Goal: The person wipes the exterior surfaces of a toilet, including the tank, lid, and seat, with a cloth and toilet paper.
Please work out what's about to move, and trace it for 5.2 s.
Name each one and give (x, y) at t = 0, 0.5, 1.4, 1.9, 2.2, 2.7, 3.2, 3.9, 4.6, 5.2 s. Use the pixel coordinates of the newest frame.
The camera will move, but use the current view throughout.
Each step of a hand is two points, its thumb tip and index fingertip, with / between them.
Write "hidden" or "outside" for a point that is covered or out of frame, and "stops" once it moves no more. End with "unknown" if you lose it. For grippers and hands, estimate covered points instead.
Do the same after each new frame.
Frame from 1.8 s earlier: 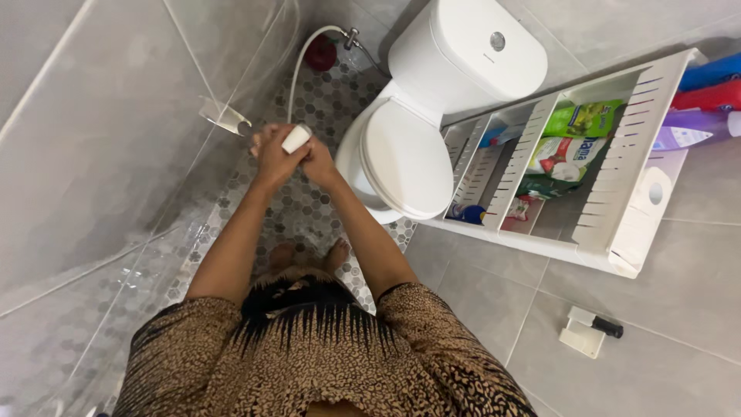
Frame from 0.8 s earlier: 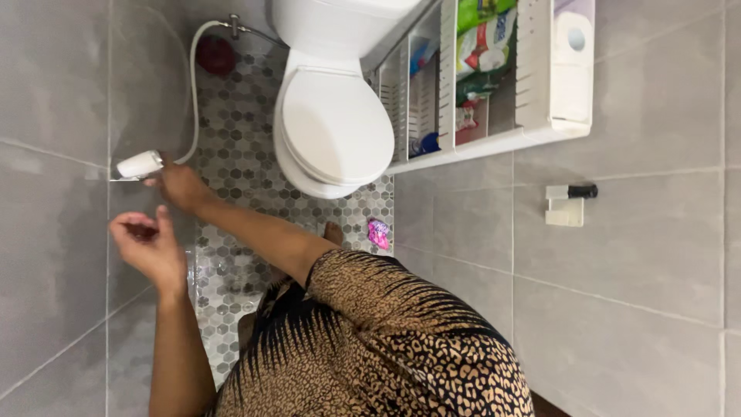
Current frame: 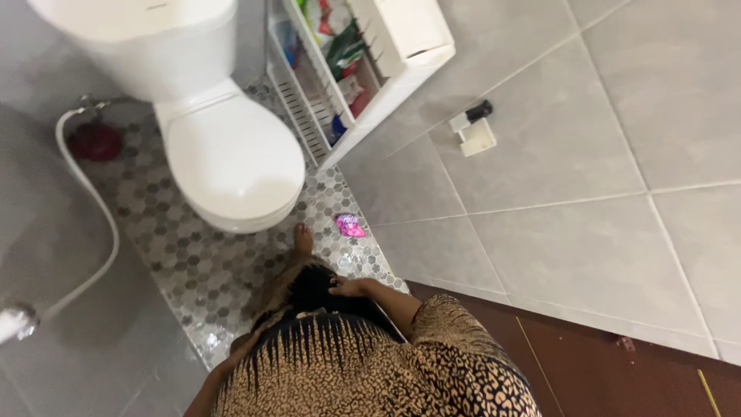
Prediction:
white toilet paper roll: (412, 24) (412, 24) (407, 19) (404, 26) (415, 15) (442, 20) outside outside outside outside
wad of toilet paper: hidden hidden hidden hidden hidden hidden hidden (363, 117) (331, 93) (357, 121)
left hand: (266, 322)/(271, 319) (259, 146)/(246, 137) (304, 87)/(291, 68) (300, 89)/(286, 67) (301, 70)/(291, 49) (425, 30)/(450, 14) (356, 24)/(376, 28) (321, 71)/(358, 86) outside/(344, 84) (338, 7)/(388, 114)
right hand: (325, 292)/(326, 280) (437, 106)/(435, 103) (428, 59)/(420, 47) (412, 61)/(416, 52) (410, 71)/(424, 40) (403, 106)/(445, 45) (488, 54)/(469, 21) outside outside outside

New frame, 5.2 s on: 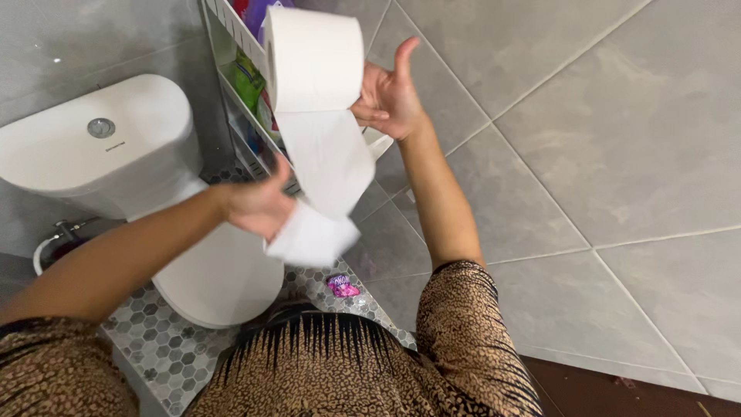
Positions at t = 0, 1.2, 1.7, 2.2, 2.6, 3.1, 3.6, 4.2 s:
white toilet paper roll: (315, 59) (359, 124) (360, 105) (366, 108) (343, 124) stops
wad of toilet paper: (310, 235) (162, 46) (182, 121) (225, 30) (207, 30) (181, 29) (82, 104) outside
left hand: (274, 146)/(338, 221) (139, 26)/(167, 19) (168, 135)/(183, 123) outside unknown
right hand: (419, 45)/(333, 70) (397, 92)/(355, 117) (409, 98)/(370, 108) (399, 116)/(373, 124) (376, 120)/(367, 134) (359, 122)/(350, 100) (357, 152)/(323, 104) (324, 128)/(304, 79)

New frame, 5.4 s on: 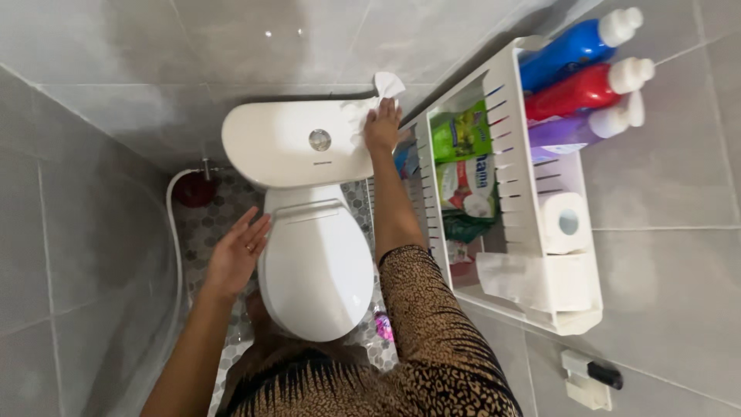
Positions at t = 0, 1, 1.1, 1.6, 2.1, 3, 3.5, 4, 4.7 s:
wad of toilet paper: (375, 102) (268, 191) (335, 126) (307, 105) (254, 224) (209, 176) (308, 144) (237, 168) (237, 139)
left hand: (244, 225)/(256, 211) (187, 241)/(203, 225) (189, 239)/(204, 224) (189, 234)/(203, 221) (194, 232)/(207, 218) (166, 250)/(179, 235) (190, 265)/(196, 248) (238, 321)/(241, 308) (209, 321)/(213, 309)
right hand: (372, 111)/(388, 97) (294, 178)/(284, 173) (340, 131)/(335, 122) (320, 126)/(311, 106) (275, 209)/(260, 203) (263, 176)/(254, 153) (322, 173)/(317, 155) (264, 176)/(253, 167) (239, 153)/(240, 135)

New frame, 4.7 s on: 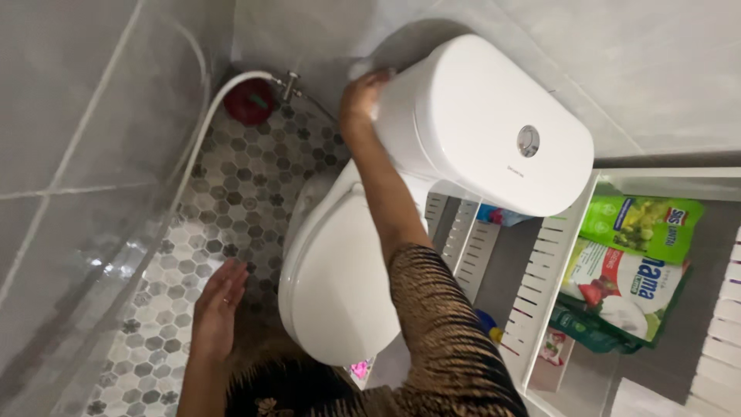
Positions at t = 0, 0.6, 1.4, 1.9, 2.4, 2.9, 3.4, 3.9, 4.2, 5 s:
wad of toilet paper: (362, 74) (369, 120) (385, 108) (337, 142) (385, 147) (536, 216) (450, 205) (446, 202) (432, 191) (438, 206)
left hand: (224, 280)/(229, 263) (238, 289)/(242, 270) (267, 299)/(270, 279) (249, 302)/(252, 284) (264, 304)/(266, 284) (345, 252)/(339, 234) (417, 206)/(426, 183) (364, 212)/(368, 193) (348, 212)/(348, 193) (349, 219)/(348, 200)
right hand: (354, 91)/(368, 72) (386, 141)/(385, 118) (393, 131)/(397, 103) (355, 166)/(353, 146) (406, 173)/(404, 150) (533, 219)/(548, 213) (448, 198)/(469, 199) (444, 194)/(445, 189) (430, 179)/(428, 173) (441, 187)/(438, 182)

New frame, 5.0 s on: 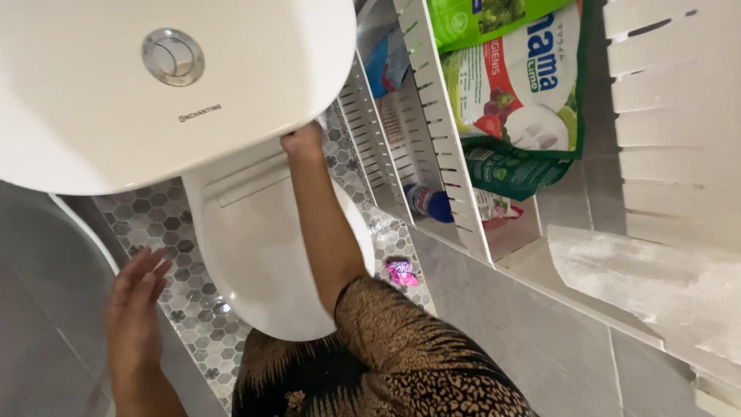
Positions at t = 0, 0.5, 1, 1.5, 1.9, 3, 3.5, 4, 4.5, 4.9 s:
wad of toilet paper: (317, 120) (250, 142) (329, 125) (296, 132) (255, 149) (535, 336) outside outside outside outside
left hand: (147, 274)/(144, 249) (109, 325)/(109, 302) (92, 347)/(91, 320) (109, 344)/(111, 320) (110, 342)/(110, 317) (525, 373)/(533, 342) outside outside outside outside
right hand: (300, 102)/(297, 96) (248, 140)/(245, 130) (311, 134)/(312, 131) (288, 145)/(290, 145) (244, 170)/(244, 169) (529, 330)/(535, 313) outside outside outside outside

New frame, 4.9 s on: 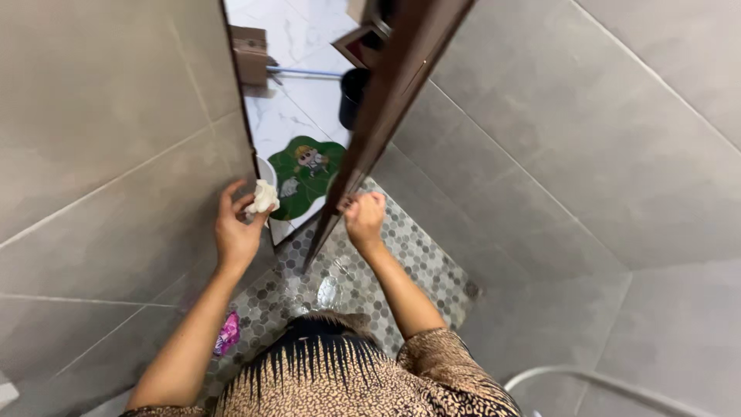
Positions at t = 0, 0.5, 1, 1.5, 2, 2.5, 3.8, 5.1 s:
wad of toilet paper: (264, 198) (322, 180) (296, 127) (238, 87) (165, 31) (135, 68) (407, 321) outside
brown wooden door: (388, 104) (552, 169) (498, 114) stops
pink cloth: hidden hidden hidden hidden hidden hidden (294, 295) outside
left hand: (270, 206)/(247, 185) (326, 190)/(321, 164) (304, 134)/(290, 111) (249, 87)/(223, 78) (174, 29)/(146, 30) (139, 62)/(120, 75) (402, 308)/(399, 325) outside
right hand: (355, 203)/(350, 201) (478, 272)/(470, 270) (366, 129)/(366, 134) outside/(189, 0) outside outside (271, 303)/(271, 310) (126, 396)/(119, 398)

